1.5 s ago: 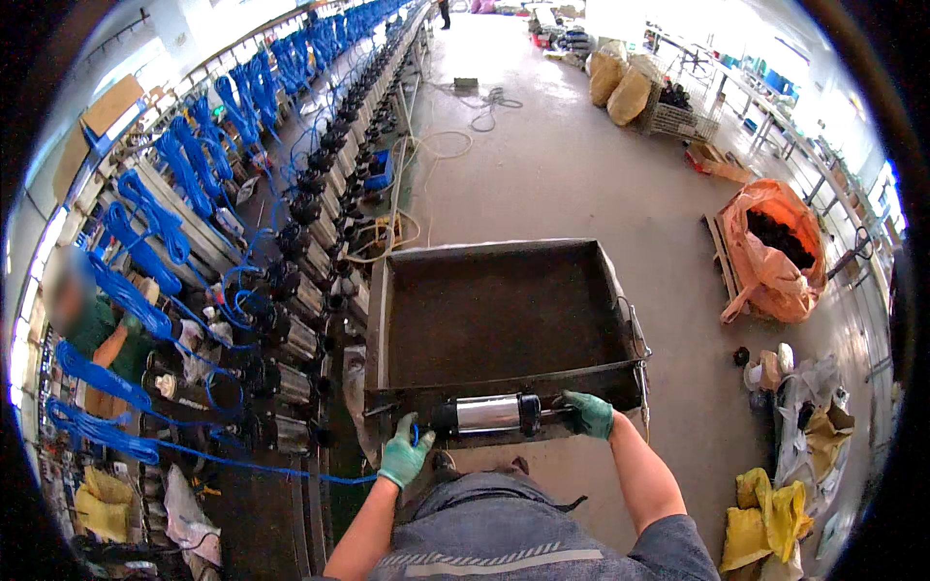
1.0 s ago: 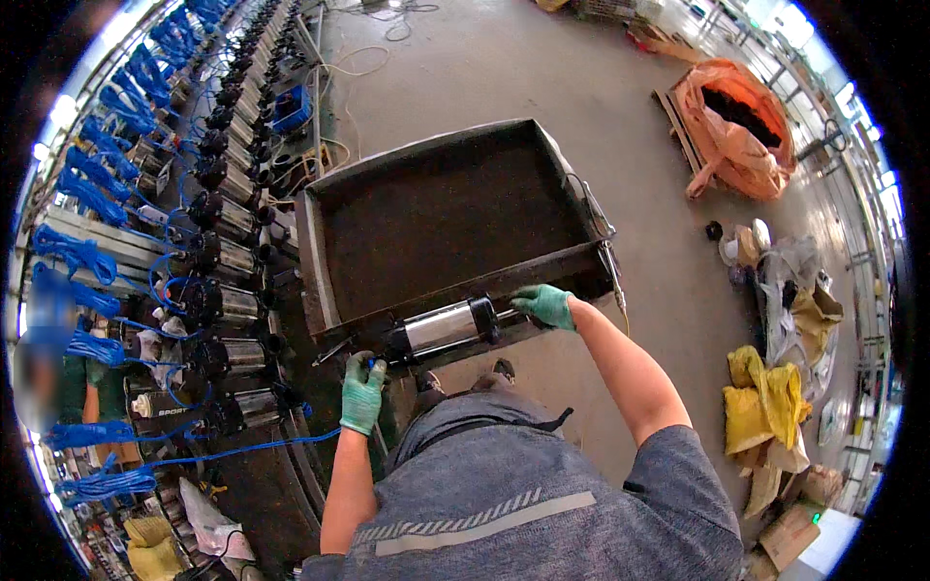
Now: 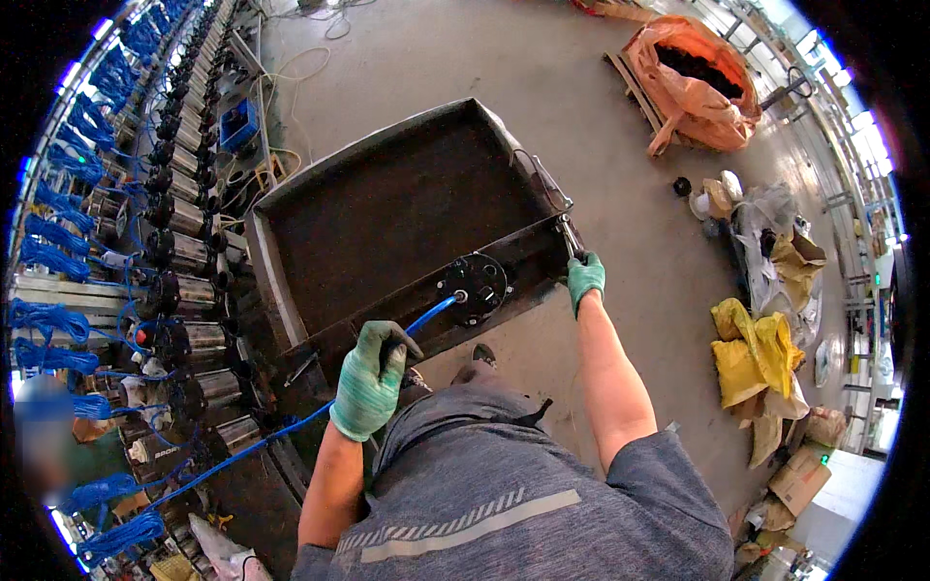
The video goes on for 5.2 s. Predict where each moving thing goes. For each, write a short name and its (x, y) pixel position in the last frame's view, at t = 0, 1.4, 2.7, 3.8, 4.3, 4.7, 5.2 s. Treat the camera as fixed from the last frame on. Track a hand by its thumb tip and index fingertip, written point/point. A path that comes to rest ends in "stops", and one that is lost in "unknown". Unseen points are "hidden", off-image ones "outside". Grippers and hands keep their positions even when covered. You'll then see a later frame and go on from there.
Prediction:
steel and black pump with blue cable: (474, 286) (407, 330) (266, 491) stops
steel and black pump with blue cable: (232, 436) (232, 436) (232, 436) (231, 441) (255, 442) (393, 346) (411, 328)
metal air nozzle with yellow hose: (573, 240) hidden hidden hidden hidden (547, 260) (547, 260)
left hand: (401, 347)/(401, 337) (314, 395)/(310, 387) (246, 520)/(243, 516) (194, 453)/(200, 439) (207, 457)/(236, 459) (301, 375)/(320, 374) (344, 364)/(349, 374)
right hand: (570, 257)/(572, 250) (464, 286)/(463, 273) (277, 489)/(268, 488) (342, 359)/(345, 368) (356, 369)/(353, 350) (442, 318)/(431, 301) (426, 310)/(437, 282)

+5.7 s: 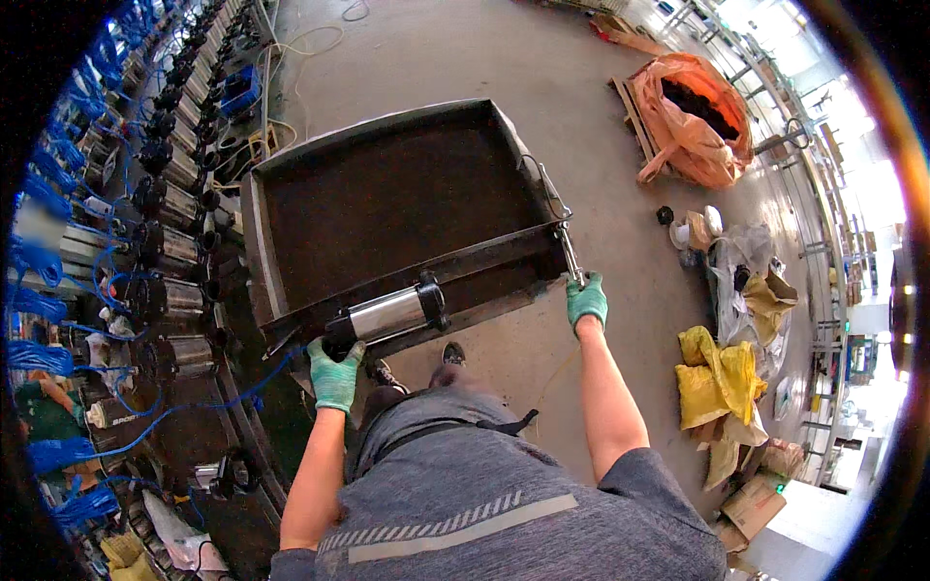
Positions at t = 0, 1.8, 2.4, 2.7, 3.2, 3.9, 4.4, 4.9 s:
right hand: (570, 282)/(584, 279) (465, 284)/(466, 282) (472, 283)/(477, 302) (474, 285)/(463, 283) (475, 287)/(468, 288) (479, 302)/(468, 279) (468, 277)/(467, 295) (500, 270)/(505, 274)

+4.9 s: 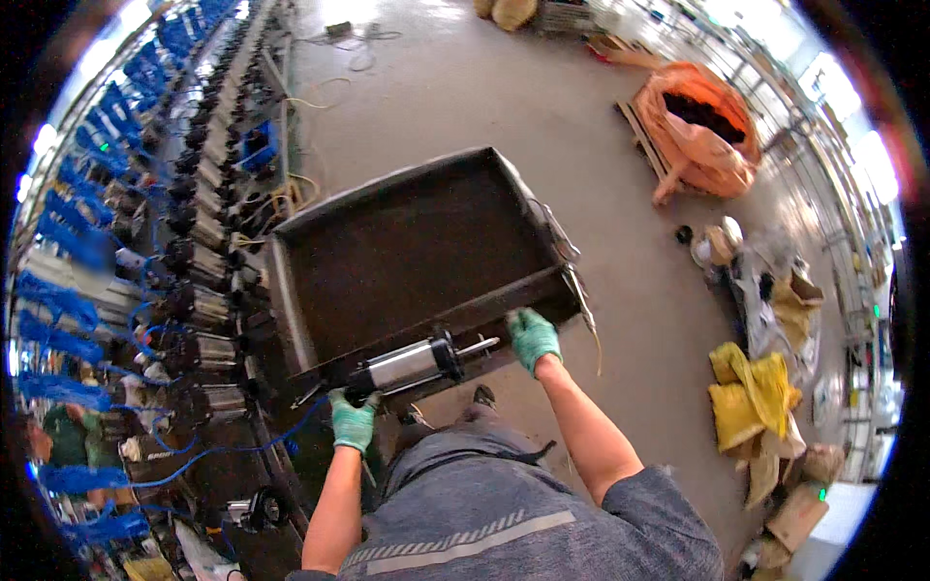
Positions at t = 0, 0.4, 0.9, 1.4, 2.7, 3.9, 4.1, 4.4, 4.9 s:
metal T-handle plug rod: (307, 395) (307, 395) (307, 395) (307, 395) (307, 395) (312, 390) (313, 389) (316, 387) (329, 396)
metal air nozzle with yellow hose: (580, 298) (575, 287) (549, 340) (518, 359) (558, 339) (562, 300) stops
left hand: (379, 394)/(355, 386) (378, 395)/(350, 384) (378, 394)/(350, 385) (378, 395)/(348, 385) (376, 397)/(348, 385) (341, 393)/(323, 386) (309, 397)/(297, 386) (315, 392)/(313, 387) (321, 393)/(326, 390)
right hand: (514, 316)/(520, 319) (569, 302)/(587, 293) (527, 306)/(524, 306) (505, 326)/(497, 332) (542, 313)/(543, 304) (444, 339)/(440, 329) stops

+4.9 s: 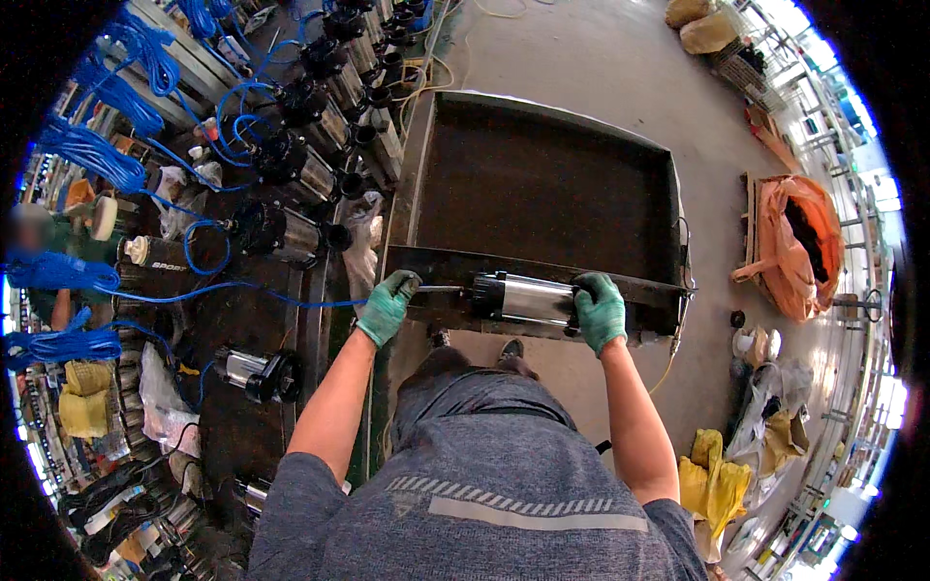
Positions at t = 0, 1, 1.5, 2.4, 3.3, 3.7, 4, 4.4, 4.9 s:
left hand: (415, 280)/(419, 279) (433, 300)/(432, 277) (427, 286)/(436, 279) (432, 292)/(425, 278) (424, 306)/(417, 295) (433, 288)/(422, 299) (428, 299)/(428, 292) (421, 297)/(422, 282) (415, 270)/(413, 289)

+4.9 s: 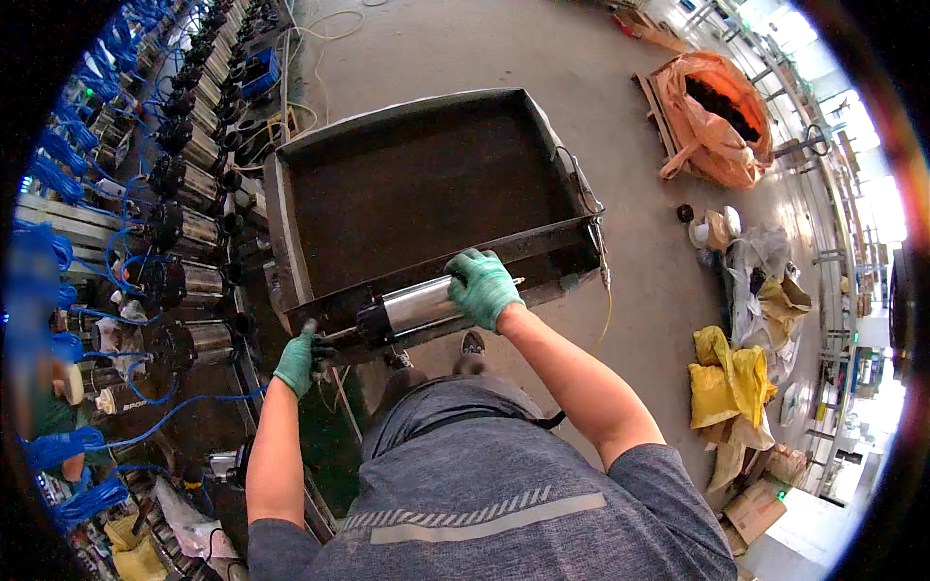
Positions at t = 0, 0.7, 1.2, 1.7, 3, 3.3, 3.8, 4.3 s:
metal T-handle plug rod: (516, 282) hidden hidden (498, 291) stops
metal air nozzle with yellow hose: (602, 253) (602, 253) (602, 253) (592, 244) (311, 380) stops
left hand: (317, 322)/(325, 339) (331, 344)/(326, 331) (314, 341)/(303, 321) (333, 348)/(323, 332) (301, 334)/(307, 343) stops
right hand: (454, 280)/(452, 270) (459, 279)/(457, 270) (470, 268)/(471, 252) (588, 253)/(584, 259) (451, 280)/(452, 273) stops

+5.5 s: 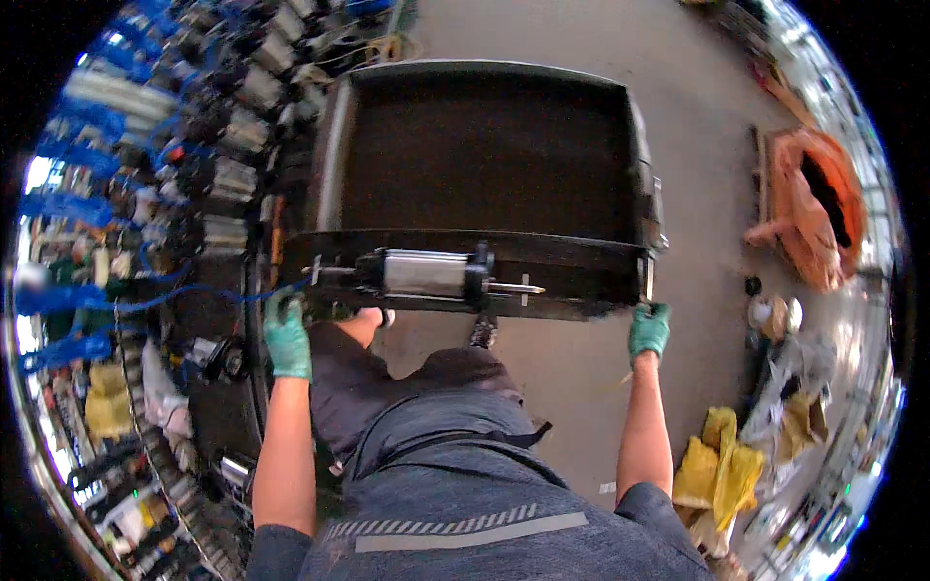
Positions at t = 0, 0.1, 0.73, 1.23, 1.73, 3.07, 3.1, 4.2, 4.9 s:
steel and black pump with blue cable: (424, 273) (424, 273) (435, 275) (465, 199) (469, 186) (452, 189) stops
metal T-handle plug rod: (516, 289) (516, 289) hidden hidden hidden (514, 193) stops
metal T-handle plug rod: (333, 270) (333, 270) (343, 272) (373, 178) (405, 189) (397, 203) (396, 203) (392, 208) (387, 206)
left hand: (295, 301)/(290, 290) (288, 299)/(284, 289) (295, 293)/(296, 288) (287, 270)/(283, 260) (358, 216)/(358, 212) (351, 213)/(348, 217) (350, 213)/(348, 218) (345, 214)/(343, 216) (343, 215)/(341, 217)
right hand: (642, 305)/(649, 307) (640, 306)/(649, 309) (474, 279)/(482, 264) (557, 199)/(553, 191) (517, 180)/(521, 160) (591, 202)/(603, 216) (591, 200)/(603, 216) (582, 203)/(589, 223) (580, 203)/(587, 222)

